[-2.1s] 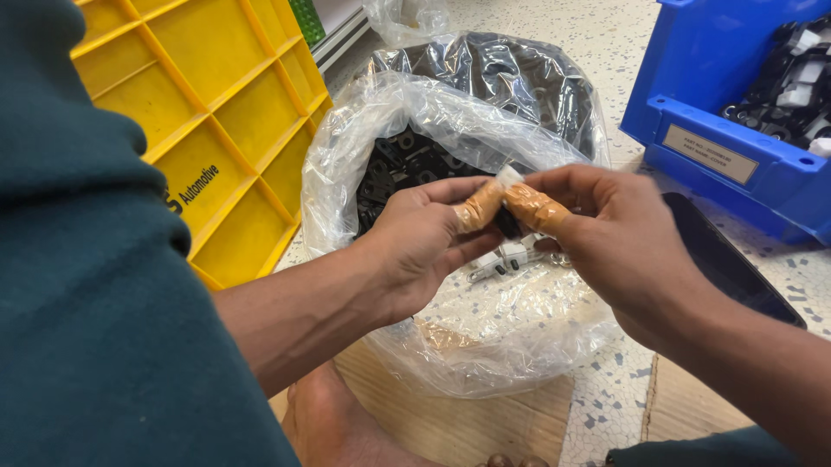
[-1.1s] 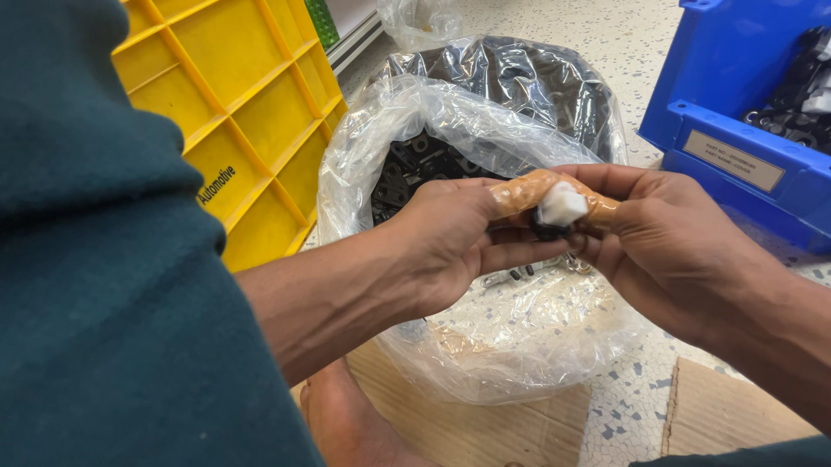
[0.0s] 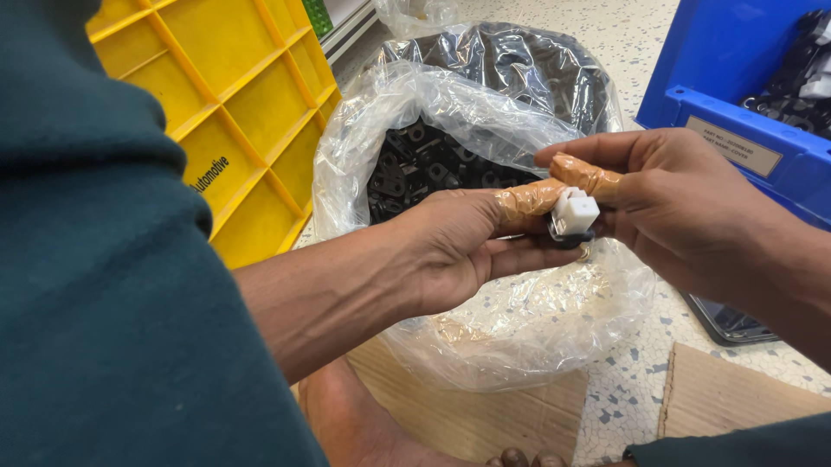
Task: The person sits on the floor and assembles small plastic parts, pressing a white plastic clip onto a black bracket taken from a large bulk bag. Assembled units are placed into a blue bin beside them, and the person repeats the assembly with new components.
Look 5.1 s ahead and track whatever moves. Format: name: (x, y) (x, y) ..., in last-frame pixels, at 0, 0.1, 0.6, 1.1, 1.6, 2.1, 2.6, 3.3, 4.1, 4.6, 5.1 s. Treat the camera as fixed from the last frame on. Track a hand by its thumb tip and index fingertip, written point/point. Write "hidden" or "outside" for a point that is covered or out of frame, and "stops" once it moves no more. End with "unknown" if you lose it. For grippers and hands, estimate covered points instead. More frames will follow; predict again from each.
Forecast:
white plastic clip: (575, 211) (571, 218) (575, 248) (503, 190) (522, 191) (537, 203) (541, 186) hidden hidden hidden hidden
black plastic bracket: (570, 236) (565, 242) (565, 270) (512, 212) (557, 227) (568, 233) (553, 209) hidden hidden hidden hidden
left hand: (548, 185)/(567, 202) (548, 187)/(566, 206) (560, 219)/(572, 232) (528, 197)/(526, 202) (541, 212)/(557, 216) (560, 229)/(565, 227) (539, 214)/(538, 206) (439, 244)/(441, 209) (448, 270)/(427, 243) (453, 252)/(450, 237) (448, 227)/(452, 239)
right hand: (573, 175)/(543, 170) (575, 168)/(548, 171) (565, 189)/(542, 194) (556, 192)/(527, 205) (566, 194)/(552, 198) (563, 190)/(545, 196) (588, 177)/(562, 174) (510, 295)/(492, 255) (556, 323)/(530, 295) (552, 322)/(530, 305) (556, 335)/(523, 299)

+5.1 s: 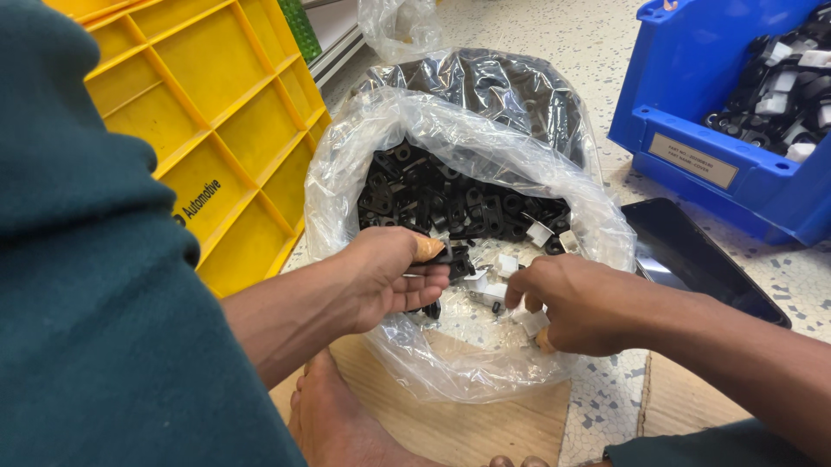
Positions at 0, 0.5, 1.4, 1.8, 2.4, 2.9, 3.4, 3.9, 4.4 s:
black plastic bracket: (436, 256) (473, 258) (494, 209) (514, 213) (506, 237) (511, 225) (517, 236) (537, 241) (553, 265)
white plastic clip: (534, 320) (505, 225) (517, 206) (519, 206) (522, 205) (503, 210) (512, 216) (546, 218) (562, 243)
left hand: (436, 242)/(441, 253) (473, 242)/(478, 253) (488, 217)/(492, 204) (498, 232)/(492, 192) (490, 233)/(496, 214) (483, 213)/(498, 212) (502, 207)/(518, 218) (522, 194)/(544, 209) (536, 211)/(557, 230)
right hand: (544, 345)/(512, 310) (506, 250)/(499, 220) (525, 214)/(510, 207) (543, 225)/(523, 222) (532, 223)/(522, 206) (539, 216)/(520, 211) (537, 193)/(515, 207) (556, 186)/(522, 199) (554, 195)/(525, 197)

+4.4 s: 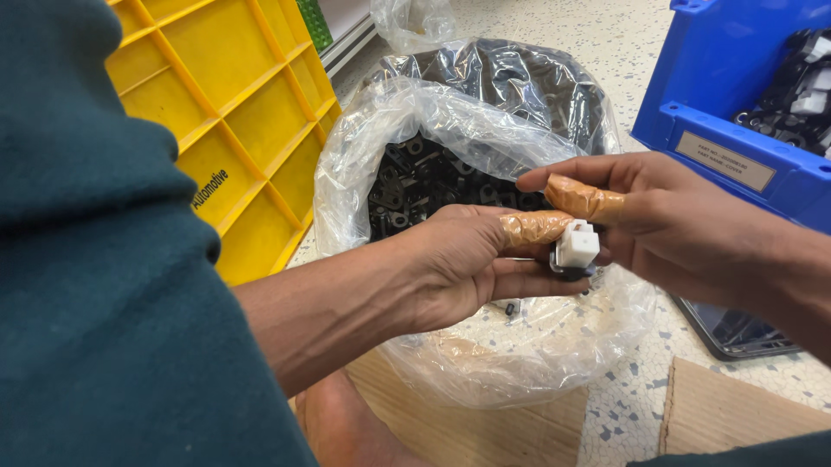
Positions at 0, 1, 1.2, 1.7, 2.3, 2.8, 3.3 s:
black plastic bracket: (569, 267) (539, 232) (549, 234) (570, 254) (556, 220) hidden hidden
white plastic clip: (578, 244) (506, 203) (520, 196) (538, 221) (540, 198) hidden hidden
black plastic bracket: hidden hidden hidden hidden hidden (468, 256) (456, 234)
left hand: (554, 210)/(574, 231) (541, 215)/(546, 221) (533, 212)/(552, 219) (564, 241)/(571, 241) (514, 230)/(514, 210) (458, 273)/(473, 242) (452, 244)/(447, 242)
right hand: (572, 194)/(540, 195) (554, 196)/(532, 221) (567, 208)/(548, 210) (562, 206)/(537, 204) (598, 179)/(570, 180) (515, 261)/(514, 230) (513, 281)/(511, 261)

